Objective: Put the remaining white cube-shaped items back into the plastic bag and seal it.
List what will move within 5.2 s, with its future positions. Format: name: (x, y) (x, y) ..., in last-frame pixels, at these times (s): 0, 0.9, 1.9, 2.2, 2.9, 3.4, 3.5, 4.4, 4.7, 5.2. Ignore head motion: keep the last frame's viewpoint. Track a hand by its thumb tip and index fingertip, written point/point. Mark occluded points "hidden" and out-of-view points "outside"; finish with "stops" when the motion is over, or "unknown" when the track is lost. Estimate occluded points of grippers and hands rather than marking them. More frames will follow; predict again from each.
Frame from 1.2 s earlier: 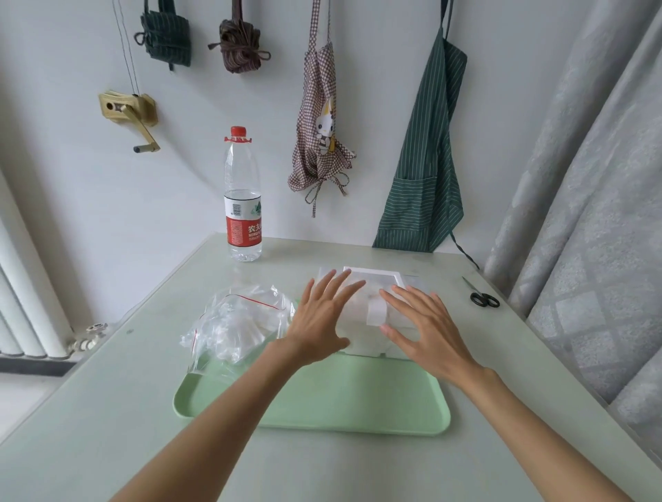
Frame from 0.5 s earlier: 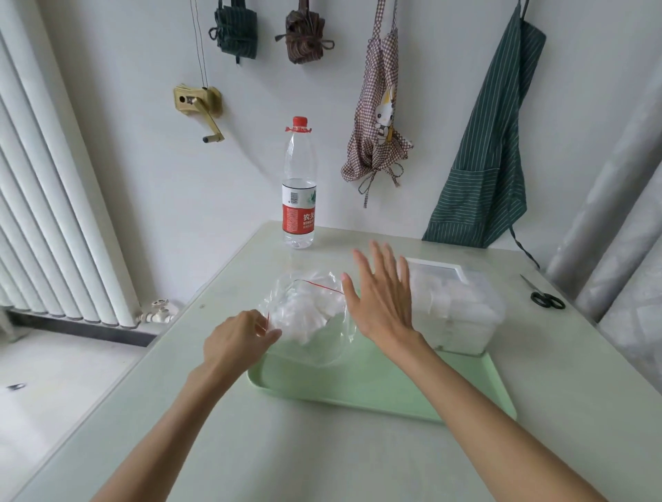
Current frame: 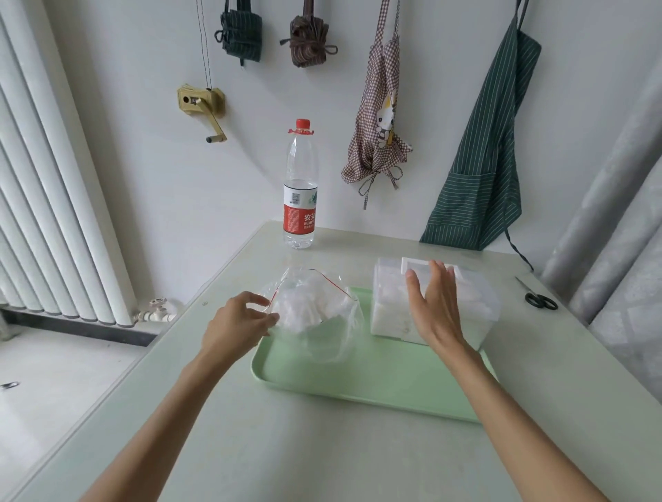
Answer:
clear zip bag of white cubes: (311, 314) (321, 351) (328, 368) (329, 374) (324, 393) stops
left hand: (277, 313)/(269, 304) (267, 391)/(262, 377) (280, 371)/(280, 400) (277, 395)/(278, 411) (289, 419)/(293, 427) (297, 415)/(301, 424) (296, 417)/(300, 426) (319, 404)/(321, 409) (316, 409)/(318, 417) (317, 409)/(319, 414)
right hand: (412, 271)/(433, 257) (396, 385)/(390, 373) (408, 374)/(410, 394) (413, 380)/(413, 390) (310, 408)/(308, 424) (302, 419)/(303, 426) (300, 418)/(303, 422) (318, 406)/(317, 409) (341, 409)/(340, 413) (341, 398)/(344, 404)

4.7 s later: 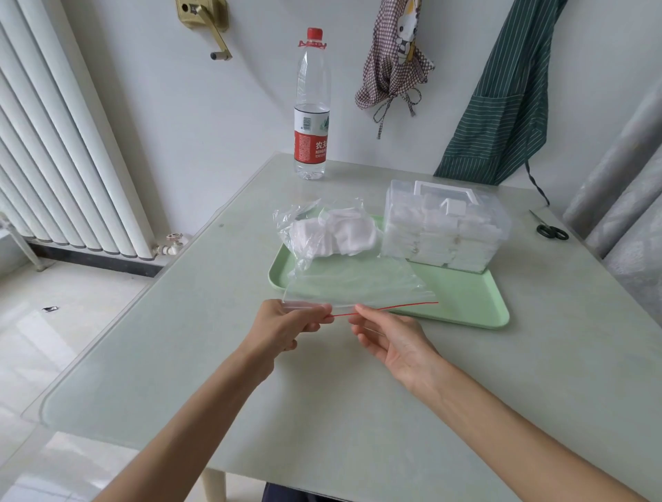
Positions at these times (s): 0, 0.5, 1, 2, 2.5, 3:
clear zip bag of white cubes: (342, 261) (340, 257) (340, 258) (339, 259) (338, 260) (330, 249)
left hand: (330, 305)/(331, 314) (331, 305)/(332, 311) (331, 308)/(332, 313) (292, 286)/(296, 280) (284, 285)/(299, 266) (285, 289)/(275, 260)
right hand: (352, 308)/(351, 311) (352, 299)/(355, 303) (363, 304)/(365, 305) (340, 313)/(331, 332) (313, 197)/(321, 190) (311, 186)/(330, 165)

